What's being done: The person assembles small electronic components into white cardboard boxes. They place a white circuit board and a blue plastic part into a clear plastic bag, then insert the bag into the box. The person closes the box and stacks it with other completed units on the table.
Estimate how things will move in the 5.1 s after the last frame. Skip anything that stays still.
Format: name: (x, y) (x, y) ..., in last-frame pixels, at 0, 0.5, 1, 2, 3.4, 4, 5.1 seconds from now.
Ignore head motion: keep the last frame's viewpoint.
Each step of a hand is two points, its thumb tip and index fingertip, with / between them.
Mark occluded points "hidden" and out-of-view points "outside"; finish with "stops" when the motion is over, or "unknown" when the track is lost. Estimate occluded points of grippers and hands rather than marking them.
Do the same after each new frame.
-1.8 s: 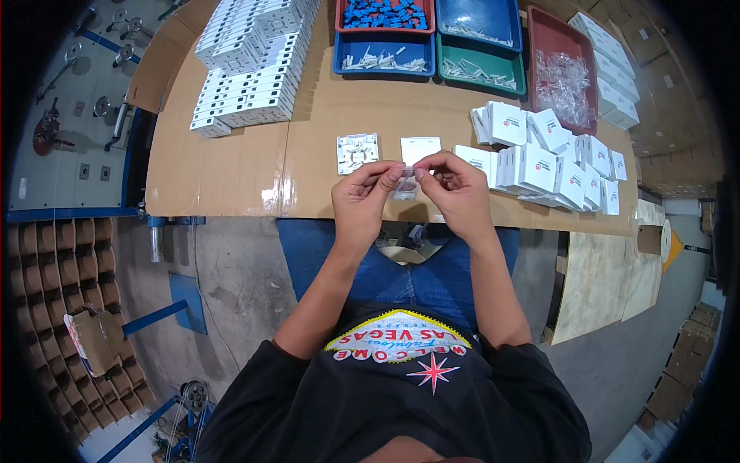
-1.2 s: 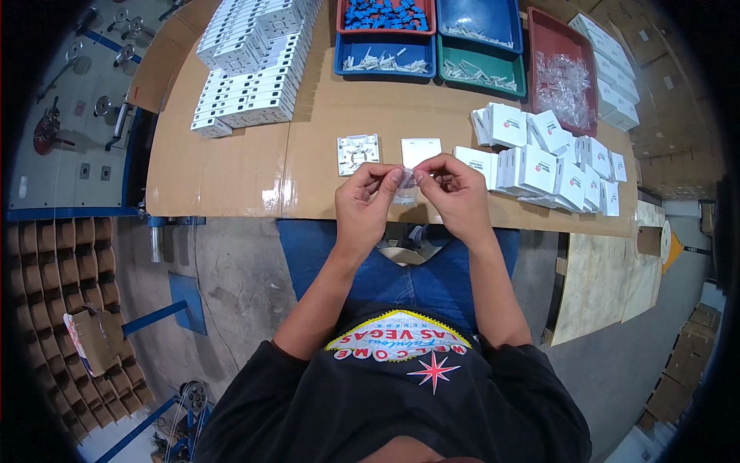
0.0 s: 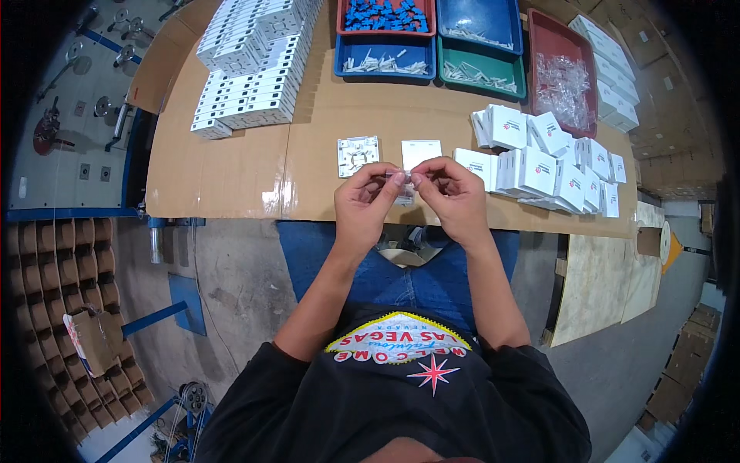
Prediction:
small clear plastic bag of parts: (406, 189) (406, 192) (404, 192) (405, 187) (411, 187) (408, 191) (381, 213)
left hand: (398, 180)/(399, 169) (398, 183)/(398, 170) (400, 183)/(400, 174) (397, 176)/(402, 168) (400, 181)/(400, 174) (403, 180)/(405, 174) (388, 218)/(385, 199)
right hand: (413, 180)/(413, 173) (412, 182)/(413, 178) (412, 183)/(413, 177) (418, 181)/(416, 174) (422, 181)/(420, 177) (420, 182)/(419, 179) (394, 216)/(384, 205)

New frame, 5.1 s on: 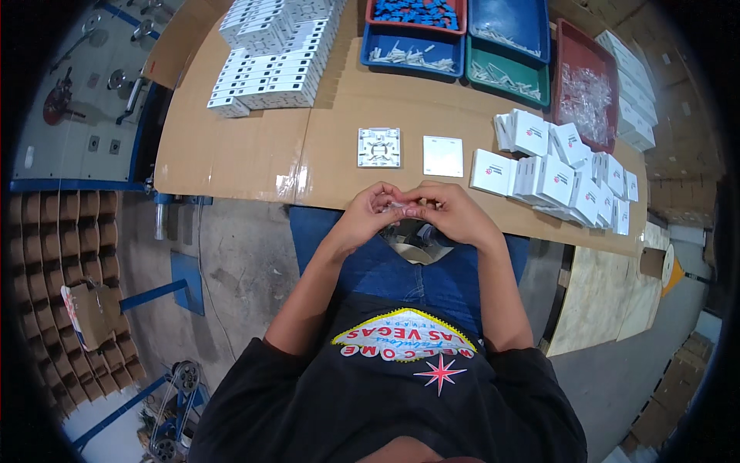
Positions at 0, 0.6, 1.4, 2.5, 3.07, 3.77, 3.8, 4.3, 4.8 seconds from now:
small clear plastic bag of parts: (398, 206) (384, 182) (378, 150) (380, 151) (382, 155) stops
left hand: (404, 212)/(402, 193) (381, 190)/(378, 173) (372, 153)/(369, 144) (369, 153)/(369, 145) (375, 164)/(370, 156) (375, 168)/(373, 158) stops
right hand: (411, 211)/(402, 199) (400, 181)/(393, 177) (392, 154)/(391, 150) (395, 159)/(393, 154) (390, 170)/(397, 164) (395, 175)/(404, 168) (395, 175)/(403, 168) (401, 178)/(399, 171) (403, 181)/(400, 170)

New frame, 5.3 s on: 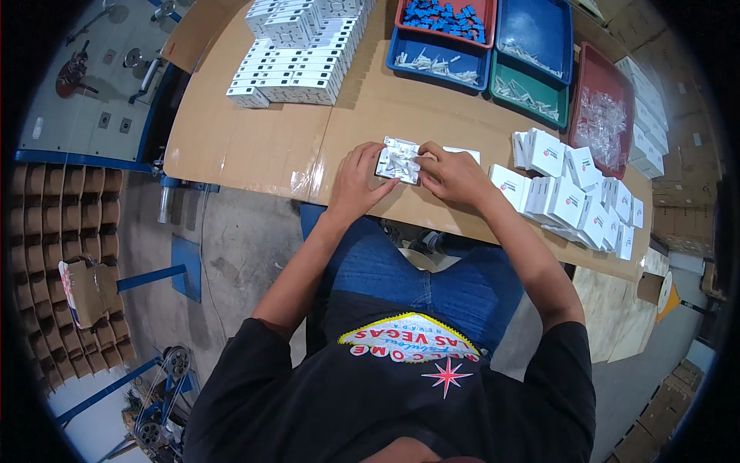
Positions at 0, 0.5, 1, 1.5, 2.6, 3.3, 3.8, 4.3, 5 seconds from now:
small blue plastic connector: hidden hidden hidden hidden (451, 99) (421, 125) (396, 141) stops
right hand: (422, 176)/(420, 165) (441, 123)/(443, 119) (458, 38)/(458, 32) (446, 27)/(452, 23) (465, 103)/(454, 94) (420, 141)/(419, 117) (401, 152)/(400, 134) (396, 156)/(396, 139) (395, 156)/(396, 140)

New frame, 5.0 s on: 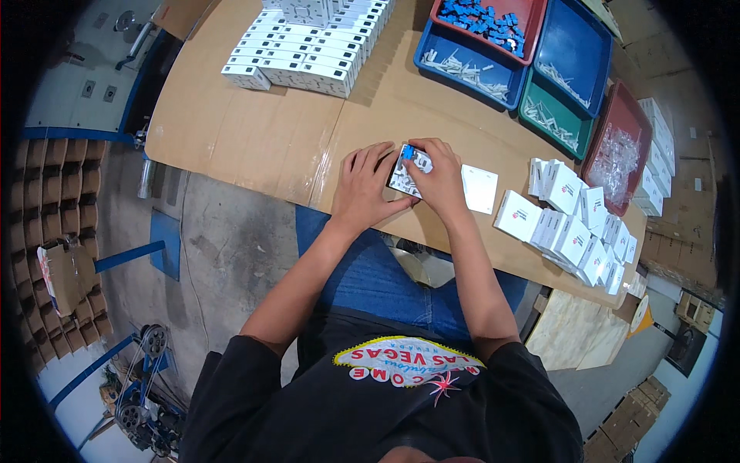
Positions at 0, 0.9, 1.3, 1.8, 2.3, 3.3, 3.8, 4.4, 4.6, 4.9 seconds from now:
small clear plastic bag of parts: (414, 175) (414, 175) (414, 175) (414, 175) (416, 177) (436, 191) (441, 198) (441, 199) stops
white square plastic housing base: (409, 171) (409, 171) (409, 171) (409, 171) (413, 171) (430, 180) (434, 187) (436, 190) stops
white square lid with logo: (479, 189) (479, 189) (479, 189) (477, 190) (499, 185) (537, 218) (544, 225) (552, 235) (548, 242) (536, 241)
small blue plastic connector: (408, 152) (407, 152) (407, 153) (407, 153) (406, 156) (417, 170) (421, 175) (426, 174) (431, 175) (434, 177)
left hand: (412, 199)/(396, 152) (412, 200)/(397, 150) (411, 198)/(399, 149) (409, 198)/(392, 138) (413, 197)/(397, 144) (398, 165)/(428, 148) (404, 167)/(442, 154) (409, 171)/(449, 164) (412, 173)/(449, 164) (415, 176)/(452, 165)
right hand: (408, 164)/(411, 146) (408, 163)/(410, 149) (440, 154)/(446, 134) (480, 189)/(490, 171) (494, 172)/(500, 160) (555, 196)/(535, 161) (566, 208)/(545, 160) (585, 247)/(549, 167) (571, 258)/(543, 168) (503, 253)/(528, 171)

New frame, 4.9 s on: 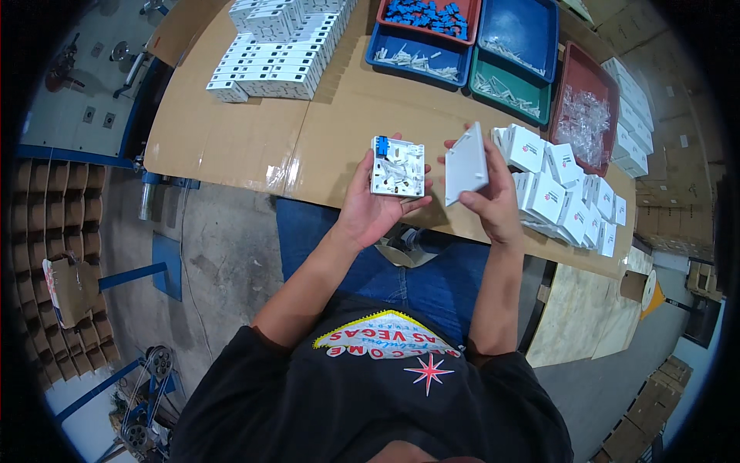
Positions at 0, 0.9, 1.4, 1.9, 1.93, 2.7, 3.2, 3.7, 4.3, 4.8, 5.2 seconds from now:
white square plastic housing base: (398, 168) (393, 170) (393, 171) (393, 172) (393, 172) (398, 174) (394, 173) (397, 167) (397, 160) (412, 173) (413, 178)
white square lid with logo: (466, 164) (409, 174) (409, 174) (408, 174) (408, 174) (410, 176) (407, 173) (401, 163) (405, 168) (421, 183) (423, 186)
small blue plastic connector: (382, 146) (395, 151) (395, 152) (395, 154) (395, 154) hidden hidden hidden (376, 138) (389, 167) (389, 175)
left hand: (367, 149)/(403, 138) (379, 156)/(418, 156) (380, 157)/(418, 158) (383, 159)/(419, 160) (384, 159)/(419, 160) (383, 160)/(418, 161) (401, 175)/(415, 167) (385, 171)/(398, 162) (385, 177)/(392, 157) (395, 198)/(405, 168) (392, 204)/(405, 174)
right hand: (454, 201)/(470, 125) (410, 209)/(417, 145) (409, 209)/(415, 146) (408, 210)/(415, 147) (408, 210)/(414, 147) (410, 211)/(412, 148) (406, 210)/(411, 145) (402, 192)/(413, 170) (403, 189)/(408, 172) (419, 193)/(416, 163) (423, 196)/(416, 164)

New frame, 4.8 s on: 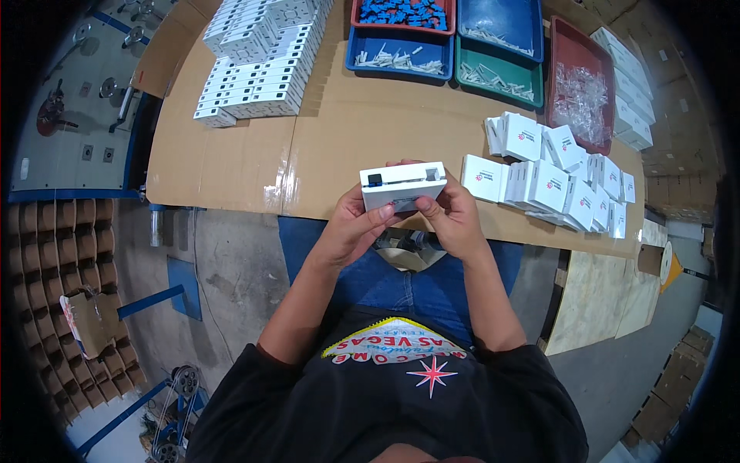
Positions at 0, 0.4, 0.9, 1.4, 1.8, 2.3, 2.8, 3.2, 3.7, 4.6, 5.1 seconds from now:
white square plastic housing base: (402, 181) (403, 186) (403, 196) (417, 191) (417, 196) (412, 187) (415, 188) (414, 190) (414, 192) (415, 186) (410, 180)
white square lid with logo: (405, 197) (406, 201) (405, 209) (418, 204) (418, 210) (413, 200) (415, 201) (415, 202) (414, 204) (415, 198) (408, 197)
small blue plastic connector: (375, 179) (375, 188) (373, 202) (391, 194) (390, 201) (386, 187) (386, 189) (386, 190) (385, 192) (387, 187) (382, 177)
left hand: (387, 209)/(395, 176) (385, 215)/(395, 182) (385, 223)/(398, 185) (394, 218)/(392, 176) (391, 215)/(390, 183) (386, 203)/(384, 172) (388, 205)/(388, 173) (389, 207)/(387, 175) (386, 206)/(389, 178) (388, 203)/(389, 173) (351, 178)/(377, 166)
right hand: (411, 202)/(405, 169) (414, 205)/(404, 172) (416, 212)/(401, 176) (425, 206)/(414, 180) (420, 210)/(414, 184) (428, 207)/(419, 166) (431, 212)/(420, 175) (431, 212)/(419, 178) (427, 213)/(419, 178) (429, 208)/(420, 175) (420, 200)/(417, 177)

